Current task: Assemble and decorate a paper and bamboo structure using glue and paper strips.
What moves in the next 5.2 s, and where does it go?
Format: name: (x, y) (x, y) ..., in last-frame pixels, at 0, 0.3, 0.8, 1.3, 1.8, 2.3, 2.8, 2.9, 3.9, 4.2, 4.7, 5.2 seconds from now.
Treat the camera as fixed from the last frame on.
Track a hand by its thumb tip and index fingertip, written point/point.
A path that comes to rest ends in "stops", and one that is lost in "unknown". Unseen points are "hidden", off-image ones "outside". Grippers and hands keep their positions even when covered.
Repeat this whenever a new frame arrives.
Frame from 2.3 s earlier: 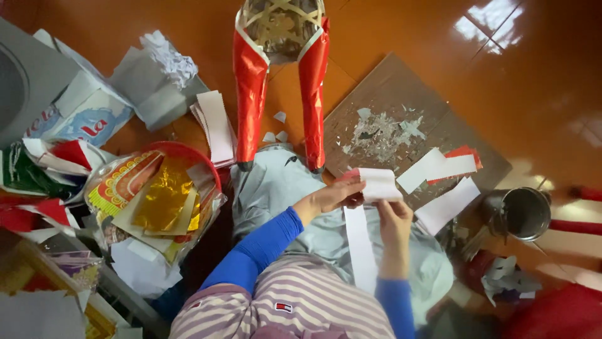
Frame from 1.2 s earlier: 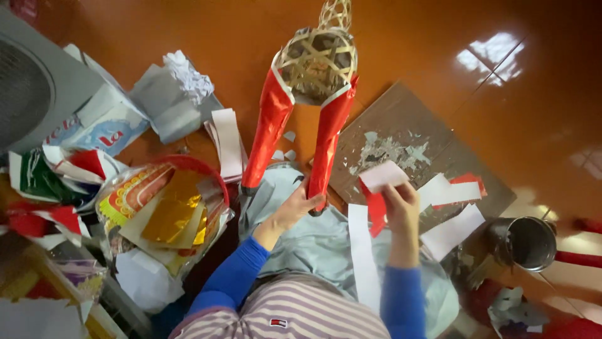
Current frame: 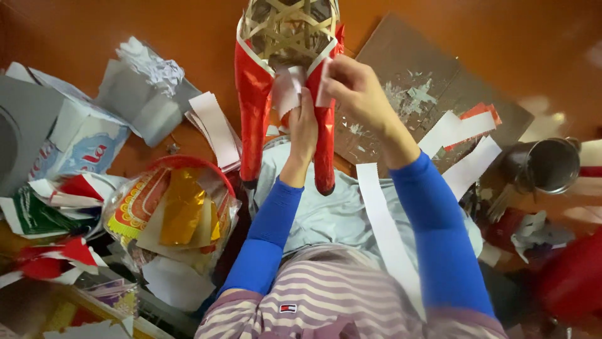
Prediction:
bamboo horse frame with red paper legs: (287, 58) (281, 58) (285, 59) (282, 57) (285, 53) (290, 48) (280, 46) (283, 50) (266, 52) (267, 51) (272, 56) (270, 57)
red and white paper strip: (296, 87) (288, 84) (284, 91) (277, 90) (287, 87) (289, 83) (279, 78) (280, 82) (310, 58) (318, 50) (306, 64) (305, 70)
left hand: (304, 92)/(309, 84) (294, 92)/(306, 79) (282, 96)/(290, 78) (288, 94)/(301, 81) (297, 95)/(303, 81) (298, 89)/(314, 81) (291, 89)/(292, 75) (289, 92)/(290, 76) (324, 82)/(316, 54) (315, 86)/(314, 42) (328, 94)/(285, 47) (327, 98)/(282, 51)
right hand: (327, 82)/(324, 74) (315, 80)/(310, 77) (308, 106)/(301, 78) (304, 92)/(295, 82) (303, 56)/(300, 35) (311, 95)/(305, 83) (309, 95)/(302, 79) (303, 92)/(299, 77) (335, 72)/(329, 52) (338, 54)/(336, 41) (323, 46)/(317, 45) (331, 38)/(328, 45)

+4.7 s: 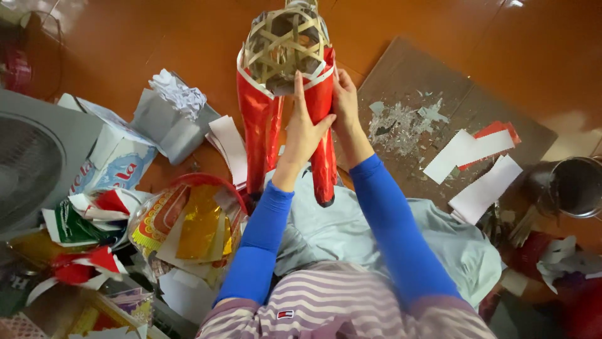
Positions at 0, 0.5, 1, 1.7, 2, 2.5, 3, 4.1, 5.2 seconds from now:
bamboo horse frame with red paper legs: (284, 80) (283, 81) (282, 82) (296, 80) (297, 79) (294, 74) (294, 69) stops
left hand: (335, 116)/(294, 73) (333, 119)/(292, 76) (332, 121)/(291, 78) (341, 128)/(295, 82) (268, 148)/(237, 126) (285, 185)/(254, 147) (237, 177)/(235, 165) (331, 252)/(341, 245) (341, 211)/(347, 207)
right hand: (332, 71)/(327, 70) (341, 64)/(338, 70) (332, 55)/(324, 60) (366, 42)/(350, 36) (346, 116)/(360, 91) (309, 179)/(335, 130) (360, 184)/(367, 162) (391, 205)/(397, 189) (392, 204)/(395, 193)

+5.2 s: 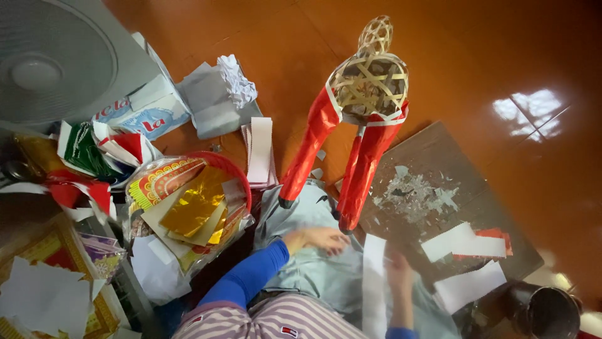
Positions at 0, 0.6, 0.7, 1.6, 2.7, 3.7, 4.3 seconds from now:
left hand: (344, 246)/(349, 245) (333, 207)/(345, 209) (334, 203)/(346, 206) (337, 198)/(349, 206) (340, 197)/(351, 213) (340, 202)/(350, 213) (339, 210)/(348, 208)
right hand: (387, 259)/(393, 250) (399, 236)/(404, 239) (400, 232)/(405, 238) (398, 234)/(397, 243) (398, 237)/(397, 246) (390, 254)/(392, 247) (380, 252)/(380, 254)

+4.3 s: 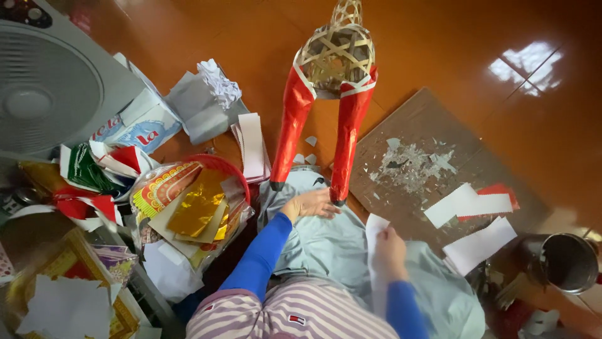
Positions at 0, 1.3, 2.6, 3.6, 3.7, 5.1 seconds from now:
left hand: (334, 196)/(343, 193) (334, 202)/(343, 197) (347, 283)/(350, 286) (349, 256)/(344, 263) (347, 253)/(340, 261) (369, 242)/(375, 239)
right hand: (382, 231)/(383, 233) (368, 226)/(366, 235) (356, 232)/(359, 231) (425, 244)/(424, 248) (440, 244)/(438, 249) (470, 248)/(476, 245)

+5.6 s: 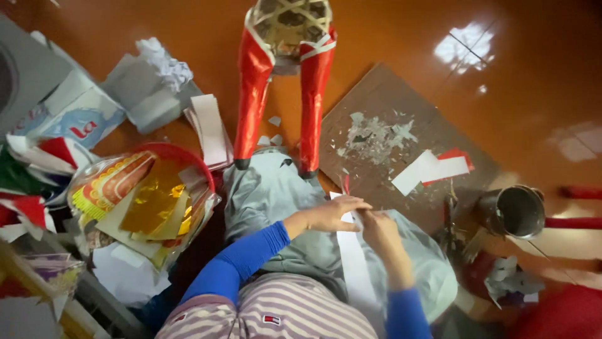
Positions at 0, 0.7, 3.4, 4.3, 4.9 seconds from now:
stack of white-backed paper strips: (352, 202) (345, 216) (356, 180) (363, 174) (380, 177)
thin glue brush: hidden hidden hidden (450, 219) (376, 164)
left hand: (357, 233)/(369, 209) (327, 215)/(332, 209) (335, 184)/(335, 184) (341, 190)/(340, 189) (350, 195)/(351, 196)
right hand: (367, 223)/(365, 220) (383, 221)/(375, 210) (483, 269)/(495, 267) (451, 229)/(448, 230) (387, 190)/(383, 177)

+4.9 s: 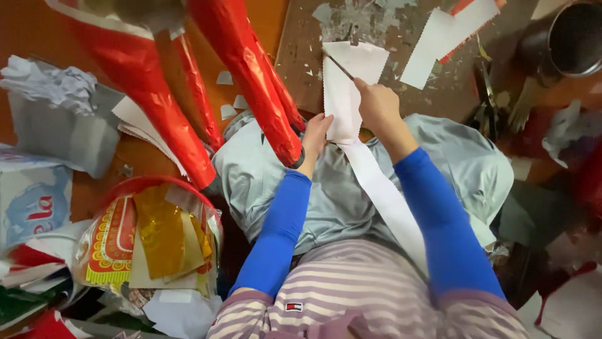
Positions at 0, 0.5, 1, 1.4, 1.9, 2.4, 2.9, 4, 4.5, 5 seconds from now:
stack of white-backed paper strips: (353, 85) (351, 82) (348, 91) (347, 88) (351, 75) (352, 77) (350, 82) (366, 76) (361, 77) (335, 110)
red and white paper strip: hidden hidden hidden hidden hidden hidden hidden (345, 97) (343, 110) (267, 113)
thin glue brush: (342, 69) (359, 138) (369, 144) (382, 115) (355, 61) (364, 64) (382, 90) outside outside hidden
left hand: (332, 116)/(335, 115) (327, 110)/(334, 108) (326, 109)/(336, 105) (325, 109)/(334, 107) (327, 110)/(337, 107) (328, 113)/(334, 112) (326, 115)/(335, 112) (336, 117)/(345, 113) (350, 136)/(348, 122) (201, 133)/(196, 129)
right hand: (368, 97)/(358, 80) (384, 171)/(378, 156) (381, 187)/(378, 169) (393, 162)/(388, 137) (360, 96)/(353, 76) (361, 98)/(353, 78) (382, 124)/(375, 104) (361, 145)/(350, 137) (364, 130)/(362, 124) (347, 82)/(339, 80)

